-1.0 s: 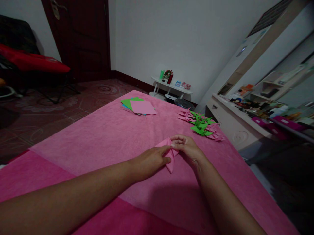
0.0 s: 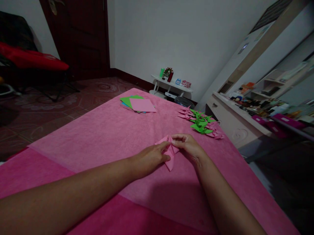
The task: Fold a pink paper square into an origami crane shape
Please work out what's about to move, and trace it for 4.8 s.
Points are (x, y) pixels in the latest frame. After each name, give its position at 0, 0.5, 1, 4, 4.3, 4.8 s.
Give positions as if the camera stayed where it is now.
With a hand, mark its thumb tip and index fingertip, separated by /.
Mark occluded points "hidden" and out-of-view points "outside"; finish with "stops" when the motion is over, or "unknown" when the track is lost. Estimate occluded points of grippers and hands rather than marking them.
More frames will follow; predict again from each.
right hand: (172, 143)/(169, 138) (170, 142)/(169, 139) (169, 141)/(169, 140) (176, 162)/(171, 156) (176, 163)/(172, 157) (176, 164)/(173, 160)

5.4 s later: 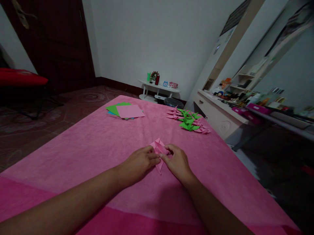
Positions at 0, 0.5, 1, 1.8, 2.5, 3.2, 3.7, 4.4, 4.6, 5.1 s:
partly folded pink origami paper: (159, 151) (159, 152) (157, 152) (153, 146) (152, 144) (154, 149) (152, 147) (147, 140) stops
left hand: (158, 165)/(161, 165) (153, 157)/(159, 158) (160, 154)/(156, 141) (157, 146)/(155, 146) (155, 144)/(153, 146) (158, 151)/(156, 149) (159, 149)/(155, 148) (155, 142)/(151, 142) stops
right hand: (163, 154)/(164, 153) (164, 152)/(166, 158) (164, 150)/(164, 155) (161, 152)/(159, 158) (158, 152)/(157, 161) (158, 156)/(160, 162) (159, 154)/(161, 156) (157, 151)/(155, 152) (158, 151)/(156, 153) (160, 151)/(162, 154)

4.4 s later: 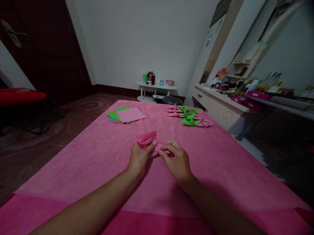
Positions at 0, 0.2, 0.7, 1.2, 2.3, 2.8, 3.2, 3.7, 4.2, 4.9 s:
partly folded pink origami paper: (151, 141) (150, 141) (151, 142) (151, 142) (160, 158) (161, 158) (161, 160) (162, 163) (165, 169) (159, 148)
left hand: (159, 142)/(155, 142) (159, 142)/(154, 141) (159, 142)/(154, 140) (159, 142)/(155, 142) (165, 162)/(162, 160) (166, 161)/(165, 160) (166, 164)/(164, 164) (167, 168)/(162, 167) (169, 175)/(162, 173) (165, 147)/(157, 153)
right hand: (162, 151)/(160, 152) (163, 150)/(162, 152) (165, 150)/(167, 153) (164, 151)/(169, 141) (160, 156)/(164, 154) (162, 155)/(164, 154) (163, 155)/(165, 157) (165, 154)/(165, 156) (168, 149)/(174, 160) (161, 156)/(166, 159)

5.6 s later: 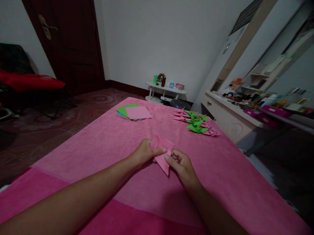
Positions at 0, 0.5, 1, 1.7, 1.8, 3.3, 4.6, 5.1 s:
partly folded pink origami paper: (162, 151) (165, 155) (166, 156) (166, 157) (165, 157) (165, 158) (164, 154) (165, 153)
left hand: (167, 151)/(162, 155) (163, 152)/(156, 157) (166, 152)/(163, 154) (165, 160)/(163, 154) (163, 160)/(163, 147) (166, 163)/(165, 153) (166, 149)/(162, 145) (164, 153)/(161, 146)
right hand: (165, 156)/(167, 160) (172, 153)/(175, 160) (175, 152)/(176, 158) (170, 156)/(172, 157) (169, 157)/(171, 156) (169, 160)/(165, 157) (170, 163)/(160, 158) (163, 167)/(159, 162)

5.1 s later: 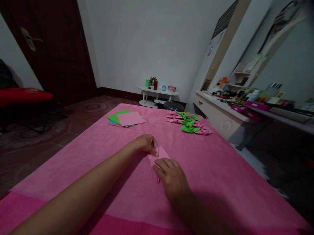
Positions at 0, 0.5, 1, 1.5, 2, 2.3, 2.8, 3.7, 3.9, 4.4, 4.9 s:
left hand: (158, 158)/(155, 150) (158, 153)/(159, 148) (155, 151)/(156, 151) (156, 150)/(155, 149) (155, 148)/(156, 148) (155, 147)/(156, 147) (158, 146)/(155, 149) (159, 153)/(159, 151) stops

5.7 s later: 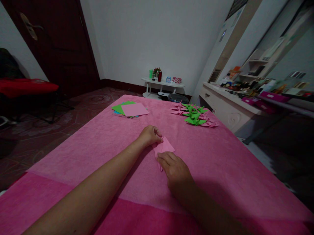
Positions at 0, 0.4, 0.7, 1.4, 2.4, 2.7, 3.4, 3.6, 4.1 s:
left hand: (162, 142)/(161, 138) (163, 139)/(159, 137) (162, 134)/(158, 134) (155, 147)/(153, 143) (155, 157)/(163, 156) (144, 161)/(161, 161) (155, 170)/(162, 169) (154, 171)/(161, 169) (154, 173)/(162, 173)
right hand: (164, 165)/(156, 159) (164, 165)/(156, 159) (167, 166)/(155, 158) (166, 166)/(155, 160) (167, 167)/(156, 160) (174, 174)/(161, 167) (177, 173)/(165, 158) (177, 174)/(164, 161) (174, 177)/(165, 173)

